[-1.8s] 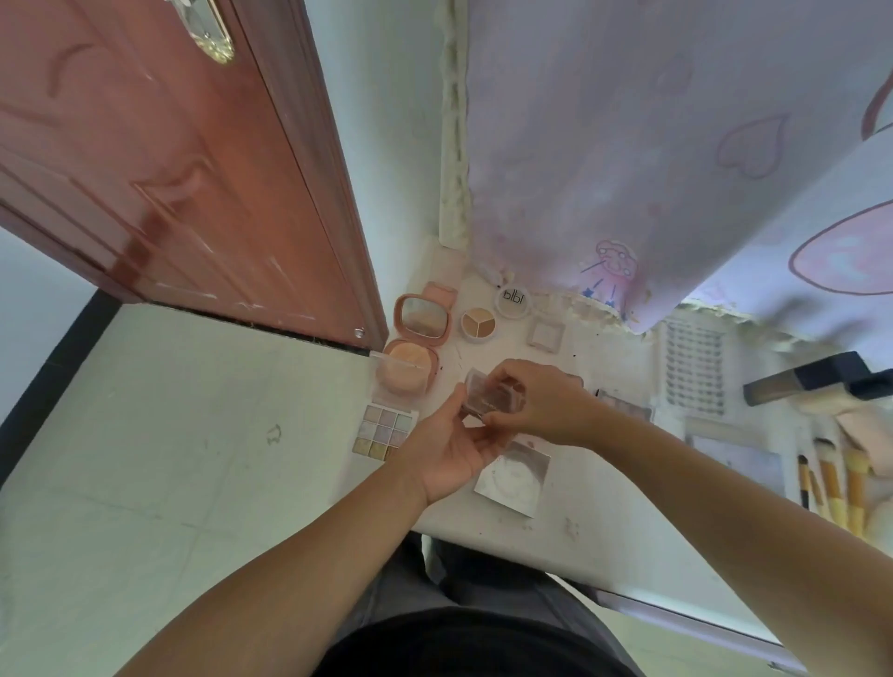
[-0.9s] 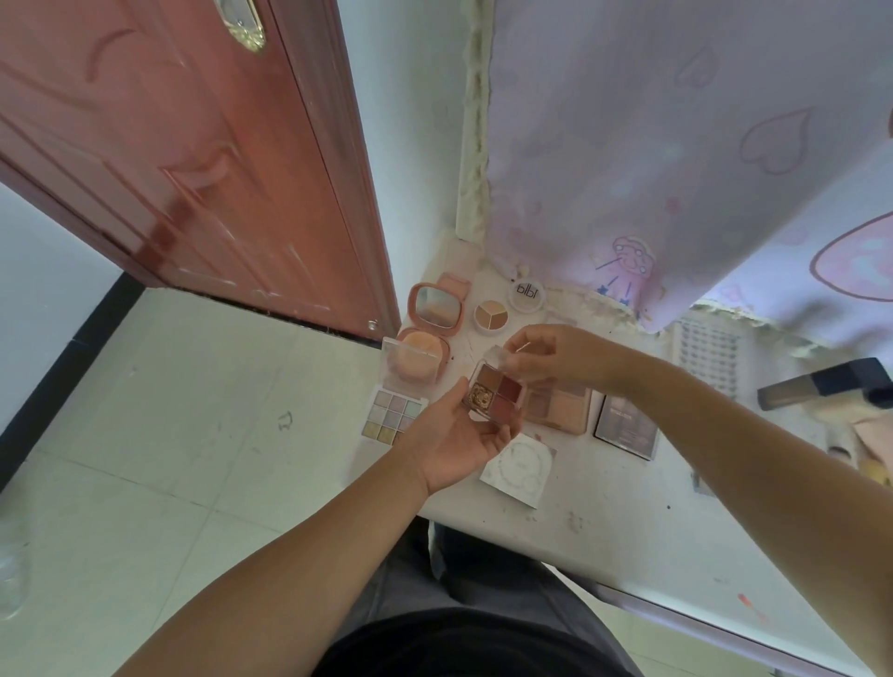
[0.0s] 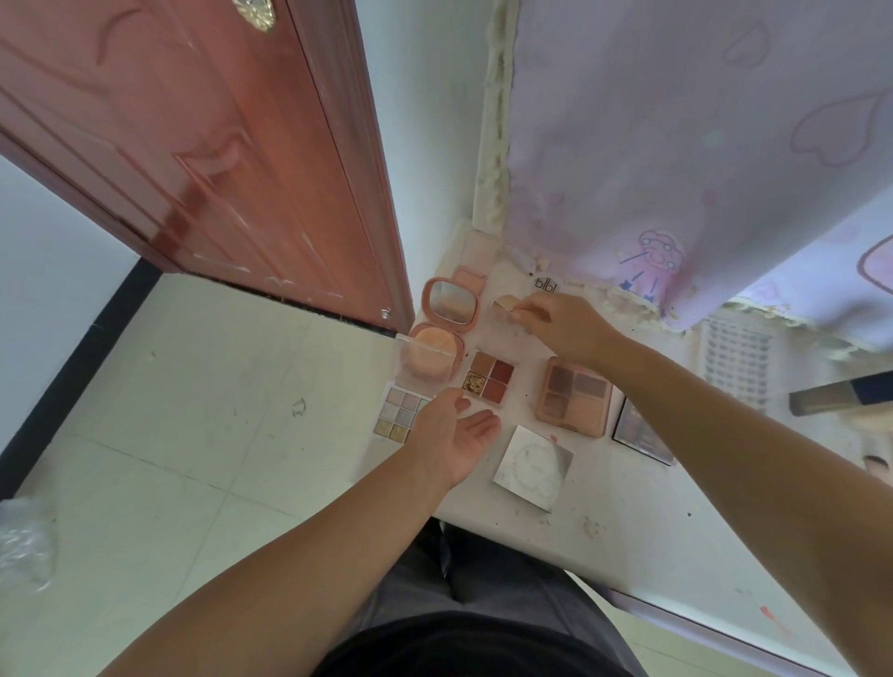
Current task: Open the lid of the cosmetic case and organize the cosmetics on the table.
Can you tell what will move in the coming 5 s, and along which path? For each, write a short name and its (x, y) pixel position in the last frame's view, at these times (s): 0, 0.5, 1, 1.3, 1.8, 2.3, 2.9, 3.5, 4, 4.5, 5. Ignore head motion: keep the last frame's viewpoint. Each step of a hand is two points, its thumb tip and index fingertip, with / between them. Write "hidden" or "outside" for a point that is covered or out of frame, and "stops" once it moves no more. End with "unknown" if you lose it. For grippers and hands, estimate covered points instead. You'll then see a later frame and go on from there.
square silver-white mirrored compact: (532, 466) (524, 463) (517, 459) (489, 467) (471, 475) (472, 475) (472, 461) (475, 449) stops
left hand: (467, 395)/(477, 404) (488, 430)/(499, 430) (501, 435)/(537, 457) (476, 441)/(506, 456) (468, 444)/(500, 458) (472, 445)/(502, 463) (438, 471)/(459, 486) (468, 490)/(488, 503) (540, 410)/(571, 429) (532, 428)/(552, 440) (541, 437)/(542, 448)
right hand: (514, 311)/(514, 321) (516, 497)/(529, 447) (493, 492)/(512, 448) (472, 502)/(484, 453) (438, 491)/(464, 446) (458, 486)/(475, 440) (492, 384)/(490, 412) (568, 370)/(558, 367) (566, 426)/(575, 379) (583, 346)/(565, 362) (607, 314)/(593, 323)

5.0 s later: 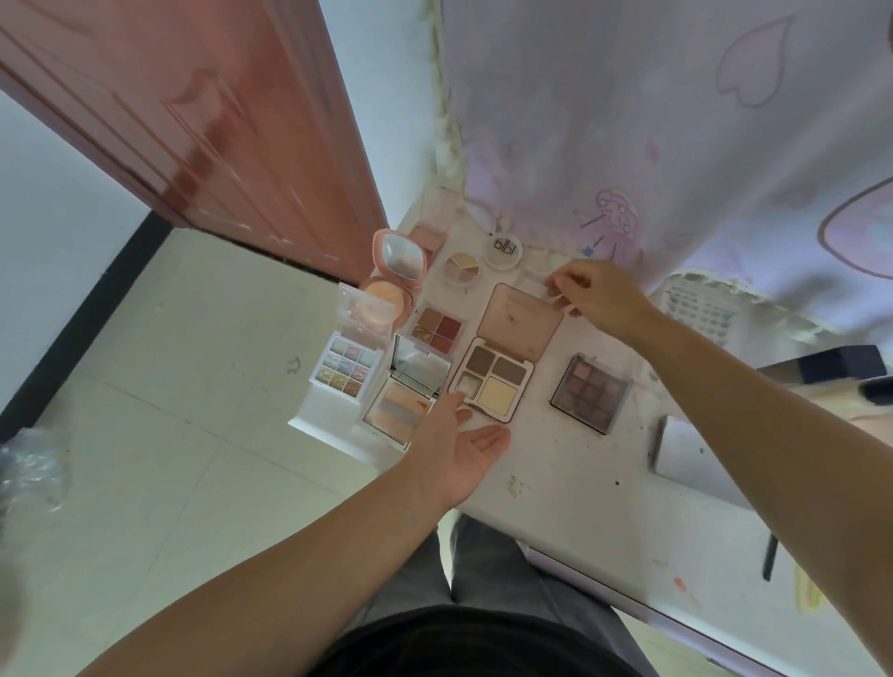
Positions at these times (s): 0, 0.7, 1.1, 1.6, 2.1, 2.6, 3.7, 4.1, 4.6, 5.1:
small clear square case: (534, 283) (580, 277) (568, 361) (565, 268) (544, 295) hidden (548, 292) stops
dark nine-pan eyeshadow palette: (590, 394) (590, 394) (590, 394) (590, 394) (590, 394) (580, 389) (523, 462) (452, 465) (463, 468) (463, 468)
clear false eyelash box: (698, 313) (698, 313) (698, 313) (698, 313) (698, 313) (698, 313) (698, 313) (698, 313) (698, 313) (694, 332)
left hand: (472, 394)/(479, 408) (530, 344)/(556, 363) (557, 334)/(587, 354) (549, 226)/(561, 237) (548, 244)/(541, 266) (578, 272)/(599, 269) (512, 433)/(540, 464) (406, 475)/(433, 500) (577, 476)/(596, 485) (657, 358)/(646, 342)
right hand: (558, 278)/(544, 286) (567, 293)/(577, 273) (579, 366)/(575, 345) (602, 219)/(586, 232) (560, 252)/(551, 263) (573, 400)/(582, 369) (585, 392)/(568, 398) (481, 397)/(475, 406) (683, 348)/(669, 332) (702, 333)/(710, 311)

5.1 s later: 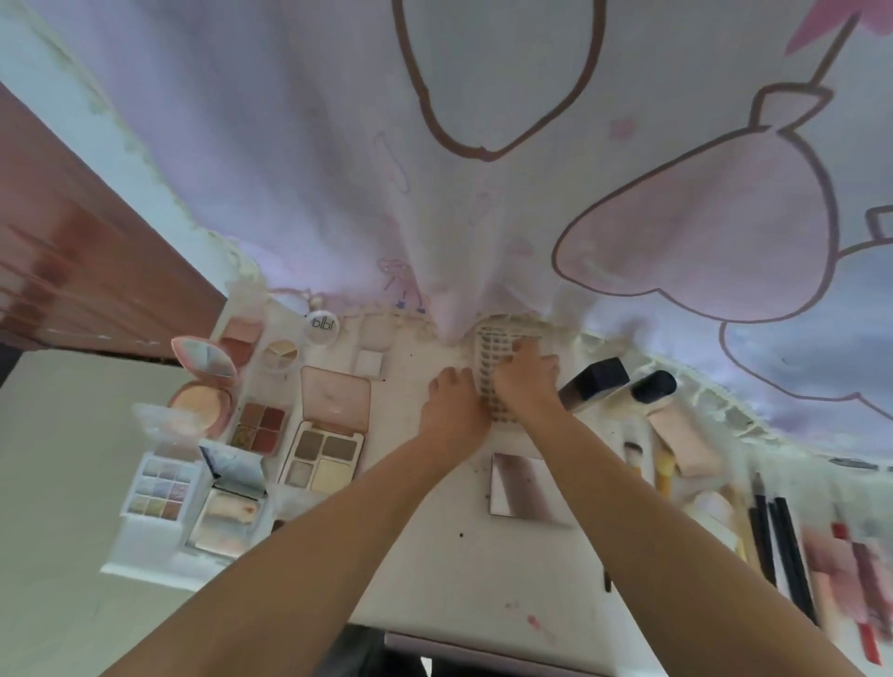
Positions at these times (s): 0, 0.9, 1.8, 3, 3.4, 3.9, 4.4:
clear false eyelash box: (502, 368) (464, 411) (462, 401) (437, 393) stops
rectangular silver powder compact: (530, 489) (530, 489) (530, 489) (523, 489) (501, 493) (430, 527) (408, 541)
left hand: (476, 399)/(469, 385) (491, 424)/(459, 387) (377, 390)/(387, 373) (402, 377)/(412, 352) (473, 483)/(496, 503) (397, 499)/(460, 500) (358, 535)/(425, 537)
right hand: (509, 368)/(519, 344) (483, 377)/(454, 392) (497, 375)/(472, 372) (512, 502)/(513, 466) (497, 523)/(504, 483) (415, 551)/(422, 494) (423, 478)/(426, 491)

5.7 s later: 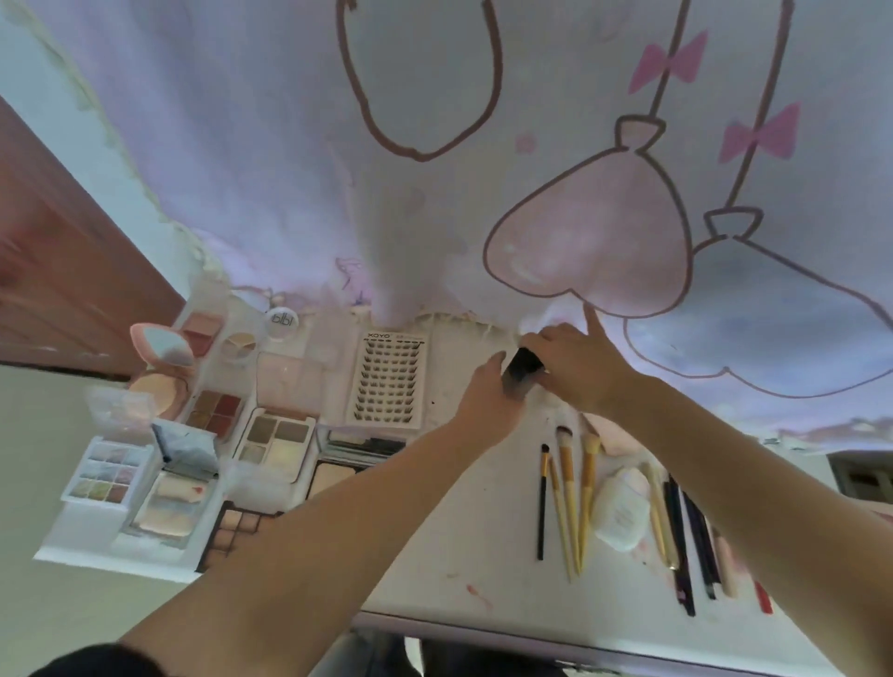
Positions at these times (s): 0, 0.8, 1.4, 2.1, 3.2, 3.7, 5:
dark square foundation bottle: (513, 380) (414, 476) (426, 365) (445, 336) stops
black square bottle cap: (527, 362) (505, 331) (490, 373) (482, 348) stops
beige foundation bottle: (553, 389) (553, 389) (553, 389) (553, 389) (512, 397) (430, 427) (399, 391)
round black cap with applicator wand: (575, 371) (575, 371) (575, 371) (575, 371) (550, 361) (481, 396) (538, 379)
left hand: (526, 382)/(512, 358) (434, 459)/(437, 453) (443, 352)/(430, 343) (460, 340)/(440, 323) (519, 375)/(526, 381) (442, 415)/(446, 406) (415, 408)/(419, 381)
right hand: (535, 362)/(524, 345) (487, 321)/(486, 325) (487, 375)/(499, 370) (479, 361)/(492, 343) (552, 352)/(538, 360) (471, 390)/(462, 382) (544, 390)/(525, 368)

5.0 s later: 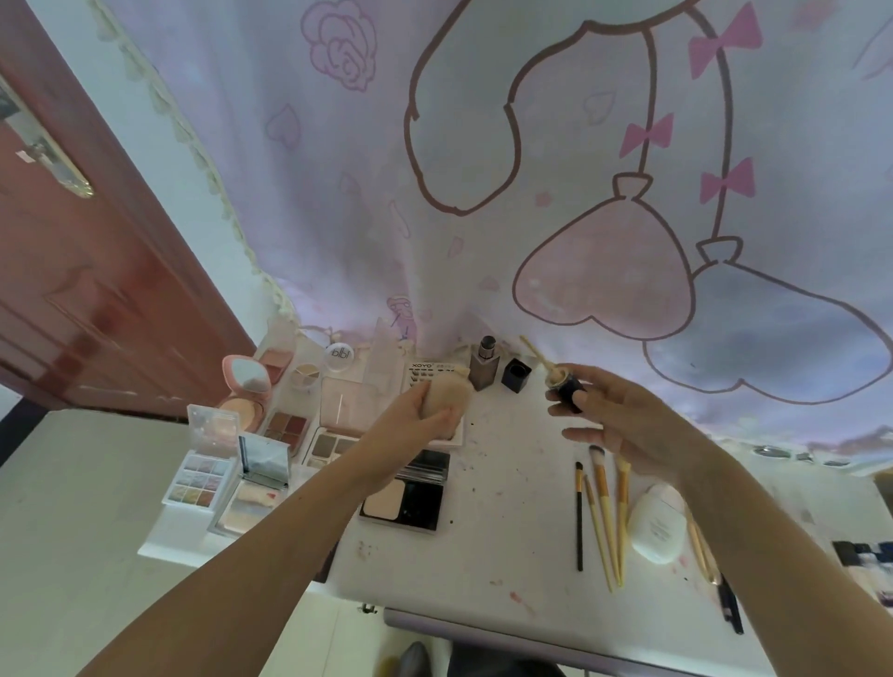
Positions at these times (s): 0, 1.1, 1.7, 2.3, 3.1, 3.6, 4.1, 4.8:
beige foundation bottle: (445, 401) (488, 399) stops
round black cap with applicator wand: (564, 385) (517, 405) stops
thin black-handled makeup brush: (579, 516) (579, 516) (579, 516) (567, 507) (464, 504) stops
slim wooden makeup brush: (597, 528) (597, 528) (597, 528) (597, 528) (499, 492) (495, 508) stops
wooden makeup brush with dark tip and silver ferrule: (606, 508) (606, 508) (606, 508) (606, 508) (606, 508) (606, 508) (575, 507) (481, 513)
thick yellow makeup brush: (622, 514) (622, 514) (622, 514) (622, 514) (622, 514) (622, 514) (604, 515) (508, 510)
left hand: (460, 414)/(463, 391) (498, 398)/(483, 377) (482, 422)/(467, 411) (566, 483)/(554, 483) (449, 511)/(456, 504) (574, 492)/(556, 491) (576, 481)/(566, 491) (518, 495)/(497, 478)
right hand: (570, 395)/(552, 378) (511, 414)/(515, 399) (590, 416)/(579, 406) (606, 453)/(605, 462) (493, 489)/(504, 497) (612, 450)/(624, 473) (604, 467)/(607, 473) (544, 459)/(564, 481)

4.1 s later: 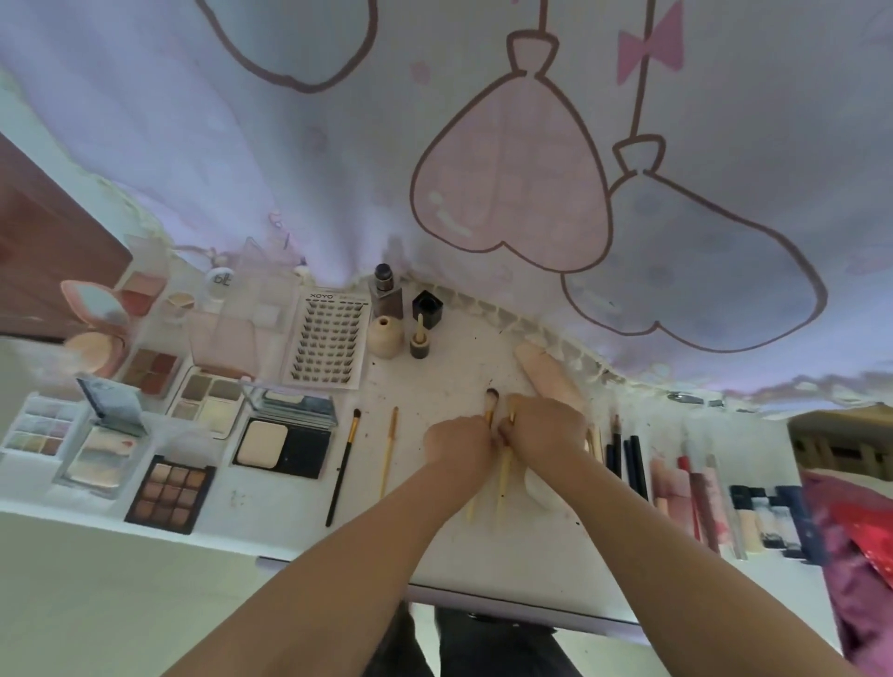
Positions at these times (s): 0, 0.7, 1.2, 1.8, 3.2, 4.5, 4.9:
wooden makeup brush with dark tip and silver ferrule: (483, 449) (388, 457) (385, 446) stops
thick yellow makeup brush: (505, 461) (416, 451) (416, 451) (416, 451) (416, 451) (416, 451) hidden
pale pink cosmetic tube: (550, 378) (550, 378) (538, 369) (487, 391) (476, 353) (467, 371) (467, 371)
small peach tube cap: (527, 353) (527, 353) (524, 349) hidden (507, 345) (512, 352) (512, 352)
white oval lotion bottle: (544, 489) (544, 489) (544, 489) (544, 489) (544, 489) (514, 448) (487, 439)
left hand: (480, 426)/(471, 435) (410, 443)/(394, 423) (522, 382)/(518, 379) (493, 394)/(480, 386) (468, 353)/(458, 345) (527, 457)/(506, 438) (495, 452)/(479, 417)
right hand: (510, 412)/(515, 417) (442, 404)/(465, 426) (543, 376)/(559, 360) (492, 341)/(504, 395) (503, 338)/(512, 340) (526, 401)/(551, 445) (505, 396)/(518, 429)

